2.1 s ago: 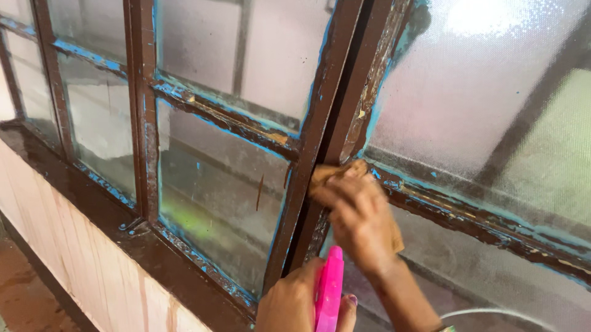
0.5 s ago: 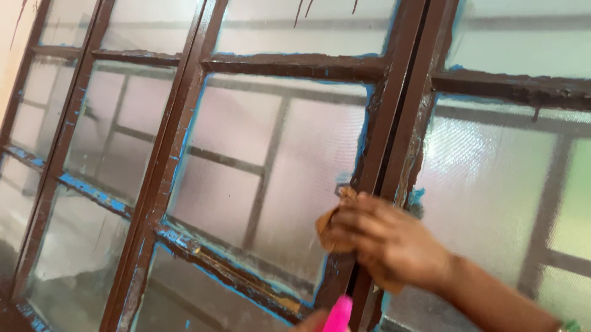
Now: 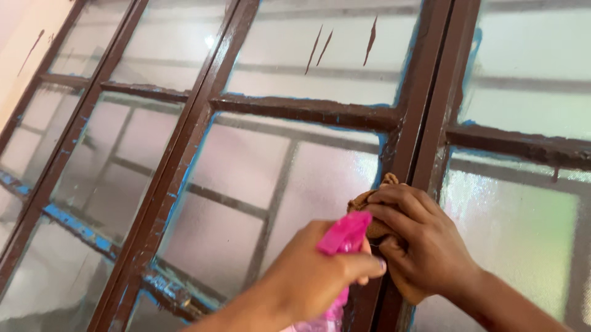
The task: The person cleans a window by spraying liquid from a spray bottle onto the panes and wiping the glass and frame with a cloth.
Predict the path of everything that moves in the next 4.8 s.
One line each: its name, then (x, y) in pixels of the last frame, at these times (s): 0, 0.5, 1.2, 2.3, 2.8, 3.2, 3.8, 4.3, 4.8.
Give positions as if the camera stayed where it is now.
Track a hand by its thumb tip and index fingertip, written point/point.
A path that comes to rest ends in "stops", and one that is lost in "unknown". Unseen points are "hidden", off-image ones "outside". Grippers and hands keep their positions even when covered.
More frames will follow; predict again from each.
pink spray bottle: (331, 300) (271, 251) (240, 245) (224, 211) (227, 224) (220, 229) (192, 203) (223, 206) (192, 210)
brown cloth: (380, 221) (376, 191) (367, 168) (323, 182) (314, 184) (352, 171) (268, 161) (363, 155) (321, 253)
left hand: (379, 265)/(361, 276) (338, 199)/(317, 204) (294, 191)/(280, 194) (266, 169)/(255, 176) (264, 178)/(255, 191) (252, 196)/(239, 208) (209, 175)/(206, 189) (220, 217)/(219, 221) (192, 218)/(187, 226)
right hand: (388, 232)/(373, 207) (376, 181)/(367, 164) (353, 160)/(355, 137) (326, 173)/(323, 147) (323, 178)/(324, 152) (357, 159)/(362, 134) (283, 161)/(281, 142) (365, 145)/(376, 125) (326, 251)/(328, 222)

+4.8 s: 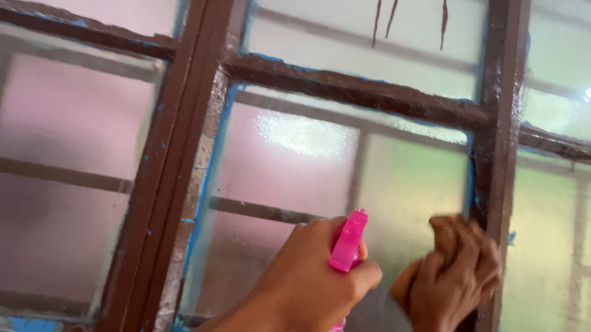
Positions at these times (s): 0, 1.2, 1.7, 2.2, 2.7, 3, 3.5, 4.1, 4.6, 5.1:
pink spray bottle: (345, 256) (221, 220) (187, 277) (186, 307) (181, 327) (242, 317) outside outside outside outside
brown cloth: (439, 258) (276, 99) (219, 131) (266, 142) (197, 265) (295, 156) (378, 239) (202, 299) (438, 279) (295, 264)
left hand: (368, 272)/(346, 282) (241, 237)/(223, 251) (205, 280)/(197, 274) (205, 297)/(194, 294) (202, 325)/(189, 323) (253, 314)/(248, 319) outside outside outside outside
right hand: (437, 255)/(445, 227) (280, 103)/(279, 68) (224, 141)/(216, 106) (262, 149)/(243, 121) (212, 290)/(186, 267) (303, 159)/(292, 132) (384, 234)/(407, 222) (212, 319)/(180, 292) (436, 289)/(438, 260) (299, 273)/(297, 239)

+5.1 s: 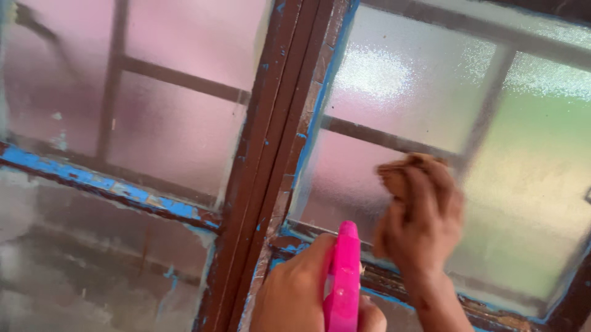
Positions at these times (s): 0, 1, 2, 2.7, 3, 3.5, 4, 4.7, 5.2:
pink spray bottle: (344, 290) outside outside (274, 304) (250, 306) outside outside outside outside
brown cloth: (402, 194) (525, 309) (403, 278) (303, 210) (280, 191) (328, 201) (284, 250) (246, 281) outside
left hand: (359, 299)/(341, 270) (412, 331)/(396, 322) outside/(330, 314) (279, 313)/(264, 281) (260, 319)/(241, 285) outside/(258, 304) outside/(260, 325) outside/(265, 325) outside
right hand: (403, 202)/(408, 169) (514, 315)/(536, 291) (421, 296)/(424, 267) (310, 225)/(303, 191) (281, 209)/(284, 174) (333, 205)/(336, 174) (292, 272)/(284, 250) (252, 300)/(244, 274) outside/(484, 329)

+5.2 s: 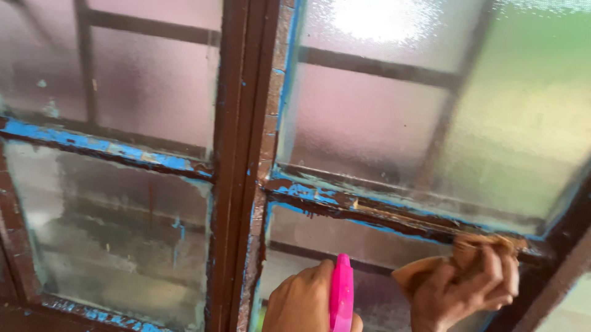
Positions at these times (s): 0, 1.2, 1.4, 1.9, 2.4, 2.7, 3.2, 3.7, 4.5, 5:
pink spray bottle: (342, 300) (356, 305) (364, 305) (303, 298) (318, 298) (339, 305) (324, 310) (369, 317) (316, 322) (347, 327)
brown cloth: (457, 263) (407, 247) (471, 284) (332, 218) (349, 237) (449, 273) (302, 231) (425, 244) (289, 266) (384, 239)
left hand: (346, 308)/(335, 276) (368, 306)/(359, 285) (376, 296)/(362, 287) (314, 288)/(300, 276) (325, 292)/(310, 279) (346, 298)/(330, 291) (330, 302)/(310, 292) (372, 312)/(359, 303) (330, 326)/(304, 289) outside/(332, 306)
right hand: (449, 265)/(480, 251) (403, 259)/(424, 230) (460, 280)/(513, 270) (322, 234)/(332, 212) (352, 254)/(344, 240) (429, 278)/(463, 257) (297, 247)/(287, 229) (408, 249)/(418, 245) (293, 274)/(289, 248) (377, 250)/(376, 227)

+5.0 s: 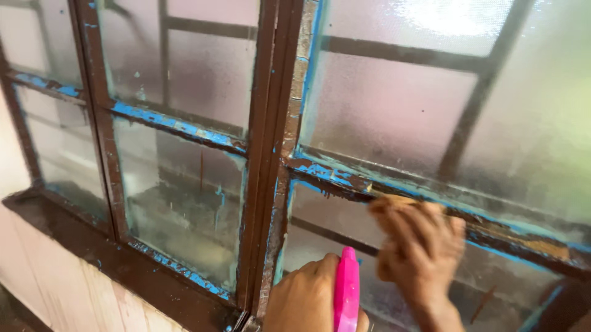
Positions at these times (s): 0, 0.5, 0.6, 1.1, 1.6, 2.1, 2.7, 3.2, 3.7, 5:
pink spray bottle: (346, 295) outside outside (409, 310) (412, 305) (390, 303) outside (322, 315) (318, 307) outside
brown cloth: (402, 226) (491, 248) (451, 238) (455, 236) (487, 252) (370, 239) (335, 205) (305, 197) (278, 214) (588, 237)
left hand: (352, 307)/(336, 275) outside/(336, 306) outside/(336, 305) (420, 316)/(401, 295) (420, 311)/(402, 297) (399, 302)/(378, 266) (366, 292)/(342, 277) (336, 291)/(314, 268) (329, 285)/(309, 269) outside/(471, 330)
right hand: (396, 237)/(392, 212) (478, 260)/(526, 233) (437, 247)/(456, 221) (449, 252)/(459, 221) (477, 262)/(494, 236) (358, 260)/(341, 233) (350, 241)/(319, 211) (337, 239)/(294, 198) (306, 246)/(267, 217) (580, 248)/outside

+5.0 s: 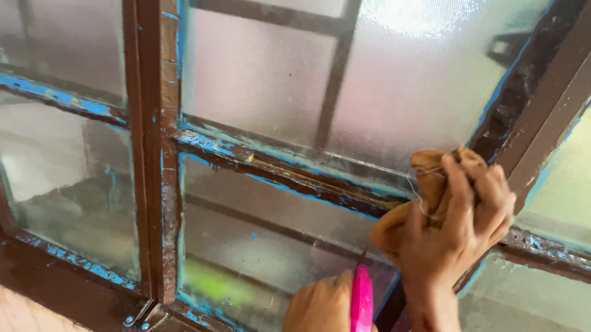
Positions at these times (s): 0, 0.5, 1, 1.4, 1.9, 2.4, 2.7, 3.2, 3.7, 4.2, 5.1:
pink spray bottle: (361, 302) (396, 299) outside outside outside outside outside outside outside outside outside
brown cloth: (427, 194) (500, 194) (453, 261) (468, 241) (438, 266) (424, 293) (437, 273) (426, 283) (423, 298) (424, 291) (453, 240)
left hand: (366, 318)/(349, 292) (394, 286)/(381, 287) outside/(383, 320) outside outside outside outside outside/(378, 331) outside/(396, 331) outside/(409, 311) outside/(401, 331)
right hand: (423, 205)/(444, 169) (512, 187)/(534, 170) (444, 265)/(479, 245) (467, 238)/(492, 217) (436, 277)/(465, 249) (416, 299)/(450, 277) (436, 276)/(469, 248) (424, 293)/(453, 265) (416, 307)/(441, 285) (413, 295)/(442, 279) (444, 248)/(479, 220)

